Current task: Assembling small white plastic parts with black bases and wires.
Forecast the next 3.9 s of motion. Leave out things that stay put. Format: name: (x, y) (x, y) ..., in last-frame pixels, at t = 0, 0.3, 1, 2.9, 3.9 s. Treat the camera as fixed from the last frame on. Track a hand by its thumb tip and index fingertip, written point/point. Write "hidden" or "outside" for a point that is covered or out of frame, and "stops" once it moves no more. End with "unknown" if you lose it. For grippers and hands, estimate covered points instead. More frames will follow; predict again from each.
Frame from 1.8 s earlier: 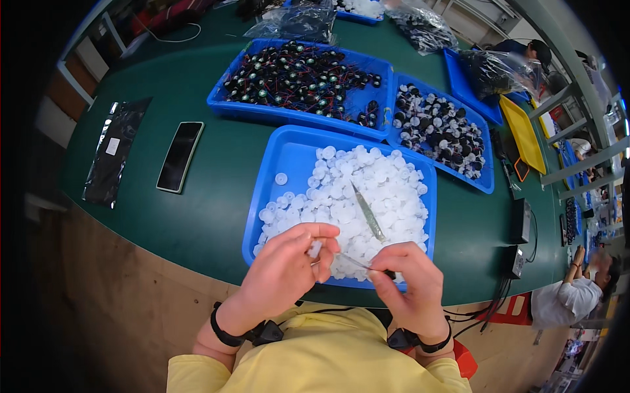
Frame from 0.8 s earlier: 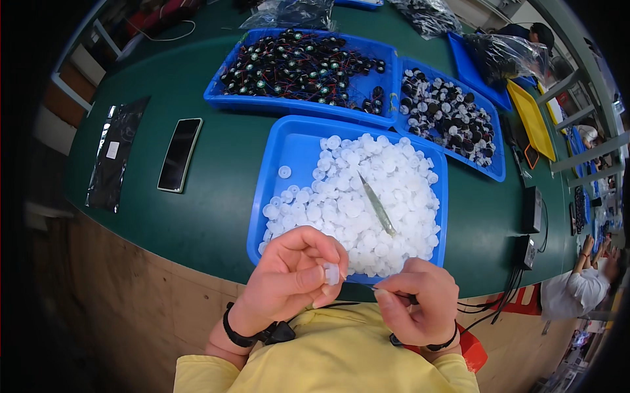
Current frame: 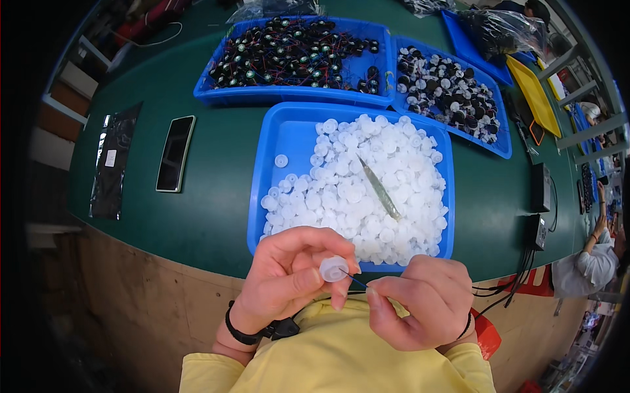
white plastic cap: (334, 268) (336, 269) (339, 265) (316, 240) (306, 266)
metal tweezers: (379, 189) (379, 189) (379, 189) (383, 263) (365, 288)
left hand: (313, 275)/(344, 247) (318, 276)/(346, 246) (318, 266)/(350, 248) (293, 228)/(329, 227) (292, 260)/(309, 252)
right hand: (381, 288)/(385, 283) (380, 284)/(385, 283) (386, 284)/(379, 272) (410, 268)/(405, 256) (414, 293)/(402, 287)

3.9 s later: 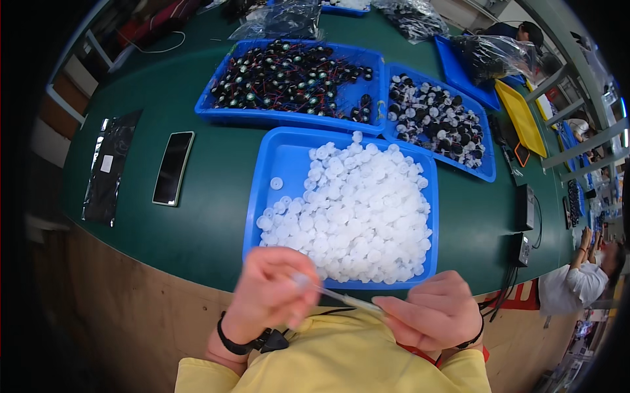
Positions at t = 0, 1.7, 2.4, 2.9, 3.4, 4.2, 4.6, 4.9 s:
white plastic cap: (301, 282) (314, 275) (322, 275) (323, 276) (318, 272) (324, 280) stops
metal tweezers: (354, 302) (386, 218) stops
left hand: (289, 277)/(304, 269) (294, 270)/(327, 260) (299, 272)/(336, 261) (302, 272)/(337, 262) (305, 270)/(330, 257) (308, 278)/(332, 266) (307, 276)/(331, 265) (311, 280)/(331, 267)
right hand: (399, 307)/(388, 301) (373, 294)/(361, 274) (369, 295)/(357, 270) (371, 295)/(359, 271) (346, 284)/(353, 266) (352, 281)/(353, 280) (353, 282)/(350, 279) (347, 281)/(345, 276)

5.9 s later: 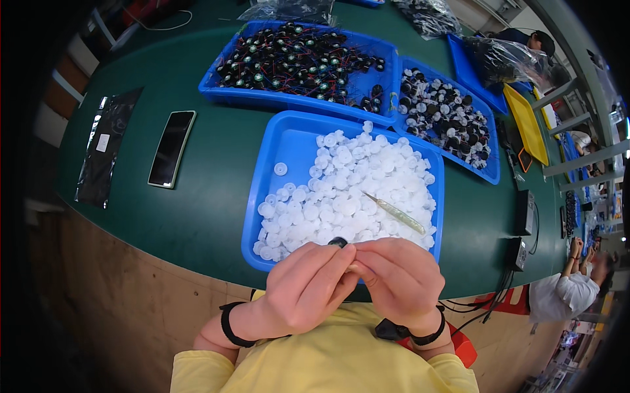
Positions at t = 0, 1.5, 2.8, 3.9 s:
white plastic cap: hidden (365, 272) (366, 298) (390, 308)
black base with wires: (338, 244) (355, 266) (362, 291) (383, 301)
left hand: (348, 264)/(352, 245) (350, 275)/(363, 248) (353, 306)/(361, 238) (381, 313)/(367, 259)
right hand: (356, 259)/(365, 251) (368, 270)/(376, 261) (358, 314)/(355, 283) (391, 322)/(384, 287)

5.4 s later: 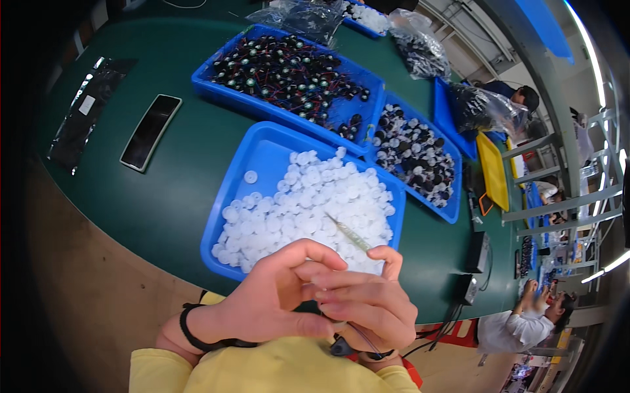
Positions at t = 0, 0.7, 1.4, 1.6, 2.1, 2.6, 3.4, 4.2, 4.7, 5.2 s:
white plastic cap: (250, 177) (250, 177) (246, 181) (245, 182) (242, 185) hidden hidden (308, 272) (309, 298) (298, 261)
black base with wires: hidden hidden hidden hidden hidden (363, 189) (340, 304) (362, 299) (382, 330) (373, 310)
left hand: (330, 324)/(339, 265) (322, 293)/(331, 245) (243, 187)/(250, 176) (241, 186)/(248, 175) (235, 180)/(250, 174) (298, 218)/(303, 238) (325, 296)/(318, 309) (307, 275)/(327, 262) (304, 302)/(319, 281) (299, 261)/(313, 251)
right hand: (322, 316)/(332, 299) (342, 304)/(353, 285) (438, 179)/(450, 170) (426, 152)/(439, 141) (344, 125)/(346, 121) (351, 203)/(380, 148) (324, 314)/(343, 295) (344, 297)/(352, 288) (352, 322)/(359, 316) (344, 312)/(345, 309)

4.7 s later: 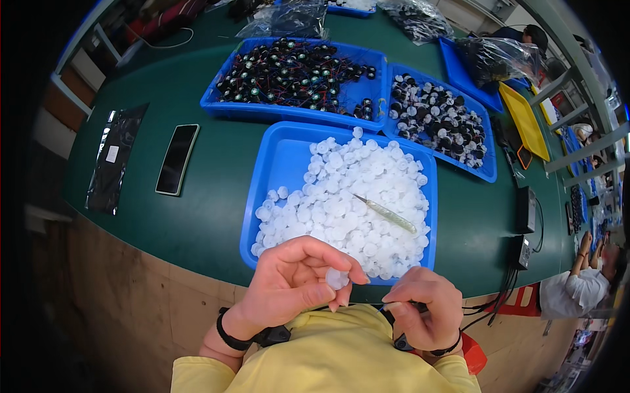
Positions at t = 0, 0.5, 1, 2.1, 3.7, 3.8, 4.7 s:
white plastic cap: (337, 278) (327, 243) (331, 270) (330, 262) (329, 264) (329, 263) (324, 262)
black base with wires: (418, 307) (409, 285) hidden hidden hidden hidden hidden
left hand: (331, 282)/(346, 259) (329, 244)/(343, 232) (325, 278)/(343, 255) (320, 274)/(337, 251) (317, 273)/(332, 256) stops
right hand: (387, 300)/(392, 293) (378, 290)/(379, 286) (374, 292)/(376, 287) (372, 278)/(375, 277) (371, 293)/(368, 279) (371, 293)/(368, 279) (355, 285)/(358, 270)

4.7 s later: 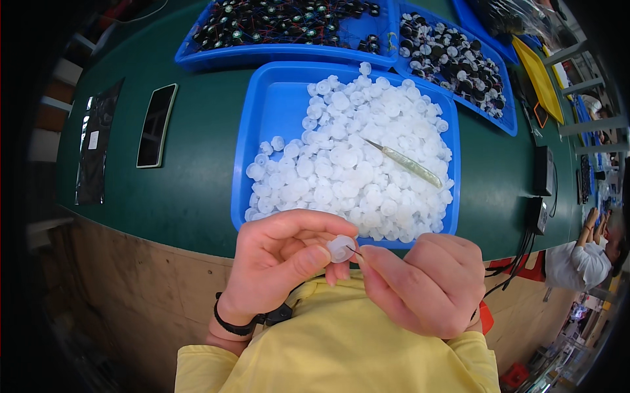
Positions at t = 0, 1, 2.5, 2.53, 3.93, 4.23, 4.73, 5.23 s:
white plastic cap: (341, 249) (336, 250) (334, 238) (334, 237) hidden (368, 238) (376, 252) (380, 253)
black base with wires: hidden (410, 266) hidden hidden (349, 211) (350, 221) (357, 250) (367, 248)
left hand: (328, 250)/(347, 224) (329, 264)/(336, 223) (312, 237)/(342, 222) (312, 238)/(342, 222) (359, 239)/(358, 214) (365, 239)/(361, 223) (350, 257)/(369, 234) (365, 262)/(372, 223)
right hand: (375, 260)/(381, 244) (381, 254)/(385, 239) (372, 247)/(371, 239) (372, 246)/(371, 238) (364, 243)/(374, 208) (383, 221)/(390, 221) (374, 255)/(387, 237) (382, 250)/(397, 238)

